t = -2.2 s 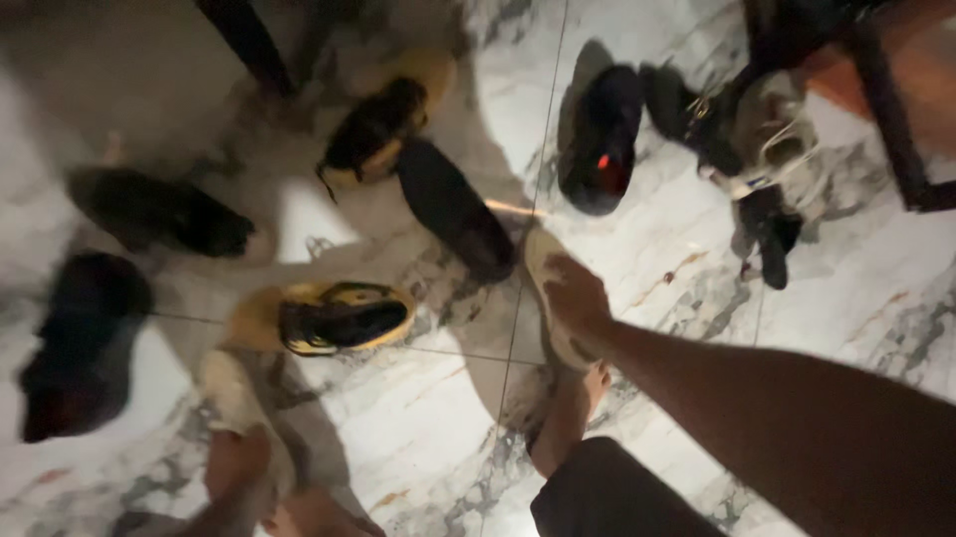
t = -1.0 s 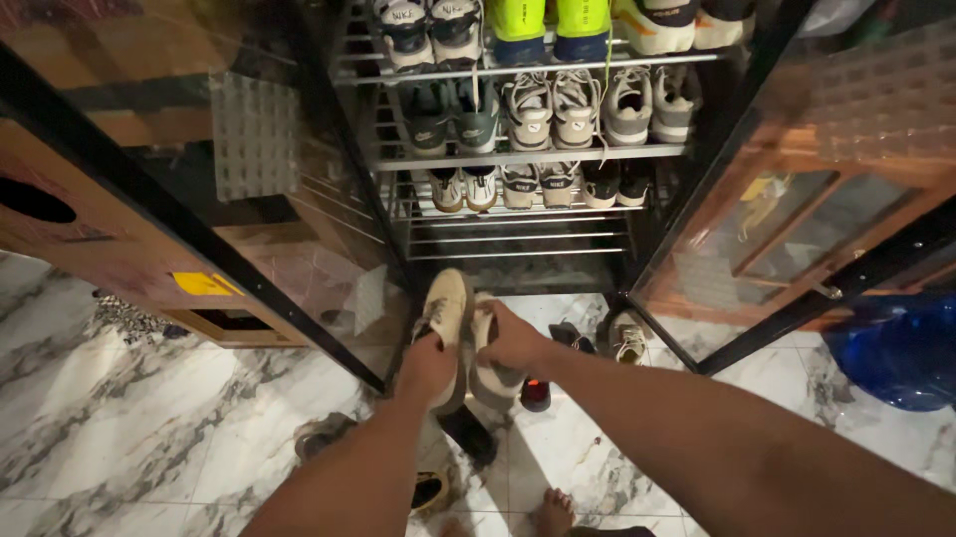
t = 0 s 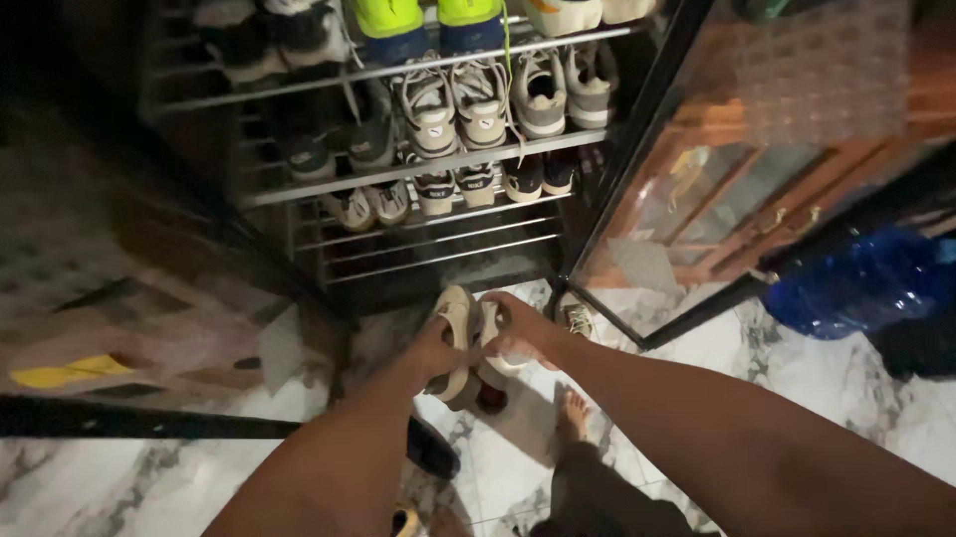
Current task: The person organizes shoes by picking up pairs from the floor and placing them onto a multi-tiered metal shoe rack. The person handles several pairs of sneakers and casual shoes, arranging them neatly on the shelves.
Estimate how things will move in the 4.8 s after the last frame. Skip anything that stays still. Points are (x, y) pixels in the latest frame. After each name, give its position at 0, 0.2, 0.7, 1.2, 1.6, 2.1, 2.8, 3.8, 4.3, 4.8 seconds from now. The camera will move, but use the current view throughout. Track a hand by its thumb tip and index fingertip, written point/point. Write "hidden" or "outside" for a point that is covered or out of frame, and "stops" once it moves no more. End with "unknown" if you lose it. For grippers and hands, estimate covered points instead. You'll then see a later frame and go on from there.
white low-top sneaker: (453, 336) (477, 297) (490, 245) (482, 224) (490, 220) (495, 220) (505, 224) (509, 213) stops
white low-top sneaker: (499, 333) (518, 285) (527, 226) (527, 220) (528, 221) (528, 220) (525, 221) (536, 209) (541, 203) (541, 203)
beige sneaker with blue heel tab: (574, 316) (574, 316) (574, 316) (574, 316) (574, 316) (574, 316) (574, 316) (586, 328) (555, 331) (529, 305)
left hand: (477, 354)/(451, 317) (488, 338)/(472, 299) (504, 275)/(492, 248) (490, 257)/(488, 233) (503, 239)/(499, 213) (513, 223)/(514, 216) (508, 244)/(506, 222) (523, 368)/(517, 337) (533, 341)/(531, 301) (544, 326)/(510, 266)
right hand: (486, 348)/(482, 298) (515, 320)/(500, 274) (531, 252)/(515, 237) (538, 240)/(518, 227) (531, 230)/(519, 217) (531, 229)/(517, 214) (525, 244)/(515, 218) (579, 360)/(569, 347) (555, 336)/(545, 321) (513, 280)/(515, 259)

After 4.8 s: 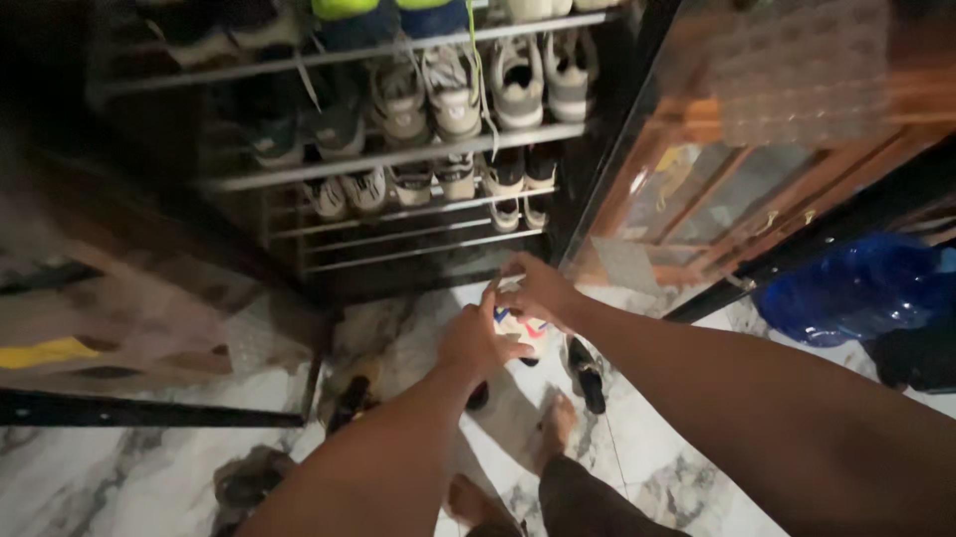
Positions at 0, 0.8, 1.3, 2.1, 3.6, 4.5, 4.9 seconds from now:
beige sneaker with blue heel tab: (518, 318) (532, 406) (529, 459) outside outside outside outside
left hand: (524, 354)/(492, 284) (519, 407)/(469, 360) (522, 452)/(458, 393) outside/(410, 490) outside outside outside
right hand: (494, 301)/(499, 276) (548, 335)/(535, 326) (482, 416)/(477, 413) (398, 476)/(417, 485) outside outside outside

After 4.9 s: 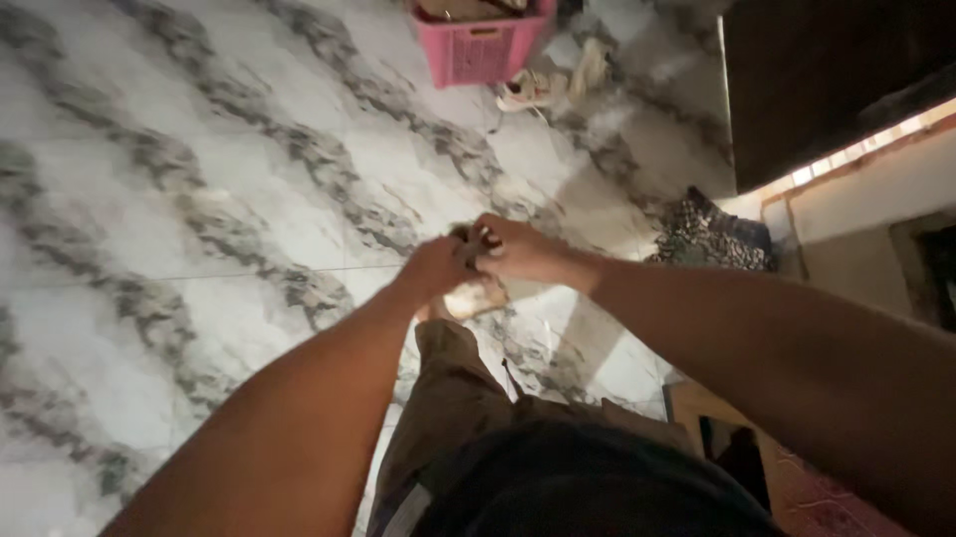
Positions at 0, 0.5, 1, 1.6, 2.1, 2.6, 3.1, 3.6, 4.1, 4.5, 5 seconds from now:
beige sneaker with blue heel tab: (474, 272) (422, 205) (417, 161) (412, 152) (433, 150) (460, 208) (518, 234) (540, 323) (549, 508) outside outside
beige sneaker with blue heel tab: (535, 91) (535, 91) (535, 91) (500, 121) (489, 116) (548, 157) (601, 242) (603, 412) outside outside outside
left hand: (485, 281)/(466, 253) (443, 207)/(437, 206) (428, 180)/(420, 187) (420, 171)/(414, 173) (439, 164)/(432, 162) (463, 227)/(449, 220) (527, 222)/(512, 230) (582, 311)/(546, 321) (557, 523)/(540, 504) outside outside
right hand: (474, 264)/(472, 242) (483, 170)/(486, 152) (478, 179)/(484, 164) (478, 168)/(491, 167) (469, 180)/(487, 174) (502, 241)/(520, 246) (577, 318)/(559, 321) (558, 481)/(536, 451) outside outside outside

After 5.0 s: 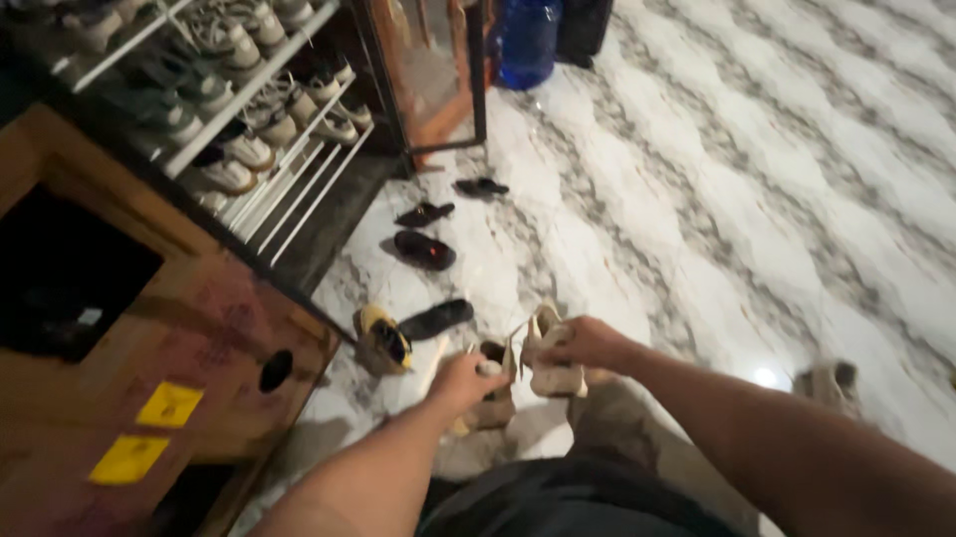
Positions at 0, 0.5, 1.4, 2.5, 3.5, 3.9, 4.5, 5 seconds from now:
white low-top sneaker: (354, 115) (354, 115) (354, 115) (354, 115) (354, 115) (354, 115) (387, 104) (391, 106)
beige sneaker with blue heel tab: (490, 382) (486, 253) (430, 170) (341, 171) (322, 164) (319, 161) (323, 171) (330, 168)
beige sneaker with blue heel tab: (553, 352) (548, 223) (466, 130) (366, 148) (347, 142) (346, 138) (359, 158) (359, 158)
left hand: (511, 377)/(488, 366) (500, 234)/(485, 235) (450, 135)/(427, 132) (363, 160)/(354, 155) (350, 156)/(333, 148) (349, 152)/(329, 142) (362, 142)/(352, 123) (354, 153)/(330, 139)
right hand: (548, 359)/(569, 354) (552, 219)/(552, 211) (478, 101)/(470, 96) (381, 134)/(372, 128) (361, 135)/(351, 125) (362, 126)/(348, 111) (473, 186)/(471, 184) (402, 131)/(390, 124)

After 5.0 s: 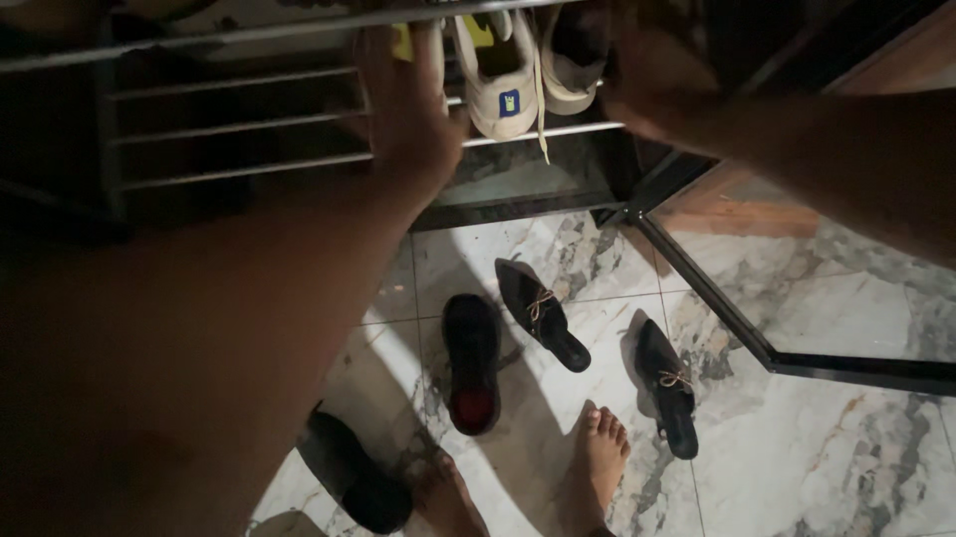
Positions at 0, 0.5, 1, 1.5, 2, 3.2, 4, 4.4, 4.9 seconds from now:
white low-top sneaker: (645, 52) (660, 77) stops
beige sneaker with blue heel tab: (403, 72) (416, 164) stops
black pointed mule with bow: (541, 313) (541, 313) (541, 313) (541, 313) (541, 313) (566, 364) (473, 342) (366, 342) (262, 192)
black pointed mule with bow: (666, 385) (666, 385) (666, 385) (666, 385) (666, 385) (640, 387) (581, 340) (481, 325) (357, 187)
left hand: (445, 110)/(415, 32) (447, 167)/(379, 100) (536, 435)/(532, 384) (602, 486)/(589, 424) (608, 463)/(605, 417) (572, 397)/(558, 385) (477, 411)/(448, 377) (382, 413)/(378, 381) (285, 276)/(273, 244)
right hand: (590, 156)/(585, 117) (559, 181)/(556, 113) (539, 436)/(537, 384) (636, 489)/(631, 433) (669, 455)/(667, 415) (629, 410)/(667, 373) (562, 385)/(613, 319) (454, 379)/(519, 294) (331, 249)/(398, 164)

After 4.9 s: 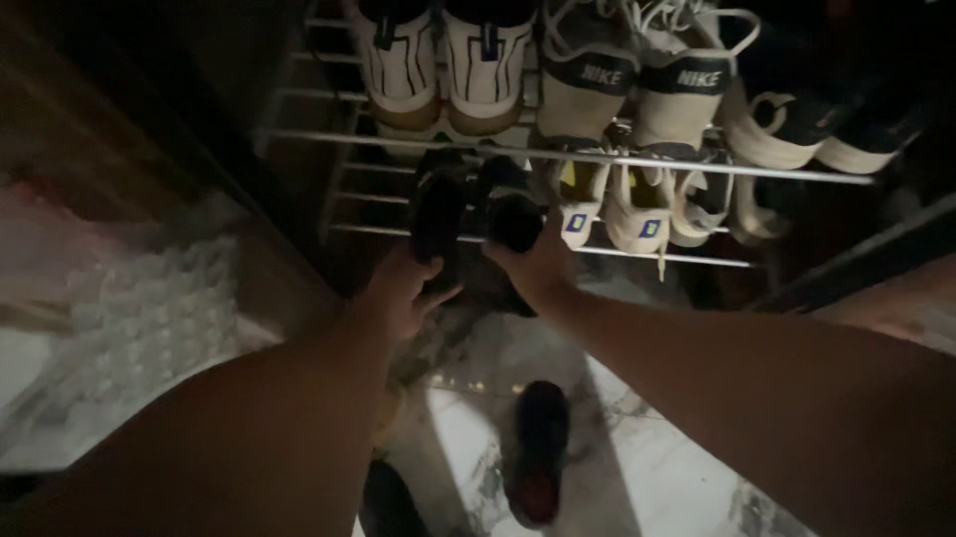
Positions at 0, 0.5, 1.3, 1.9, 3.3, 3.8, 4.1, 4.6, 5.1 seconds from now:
black pointed mule with bow: (439, 206) (449, 184) (456, 208) (454, 193) (339, 293) (288, 200) (301, 185) (323, 135) (318, 142)
black pointed mule with bow: (511, 212) (503, 178) (514, 190) (510, 183) (417, 255) (361, 173) (360, 173) (362, 119) (347, 119)
left hand: (443, 264)/(436, 242) (450, 201)/(446, 196) (446, 233)/(437, 223) (452, 203)/(455, 198) (321, 334)/(326, 338) (261, 257)/(262, 239) (303, 208)/(293, 197) (307, 134)/(295, 131) (317, 149)/(294, 138)
right hand: (485, 248)/(545, 201) (481, 188)/(536, 151) (484, 191)/(529, 153) (482, 181)/(528, 145) (392, 277)/(450, 209) (354, 196)/(385, 116) (352, 158)/(394, 109) (351, 76)/(362, 57) (342, 101)/(362, 62)

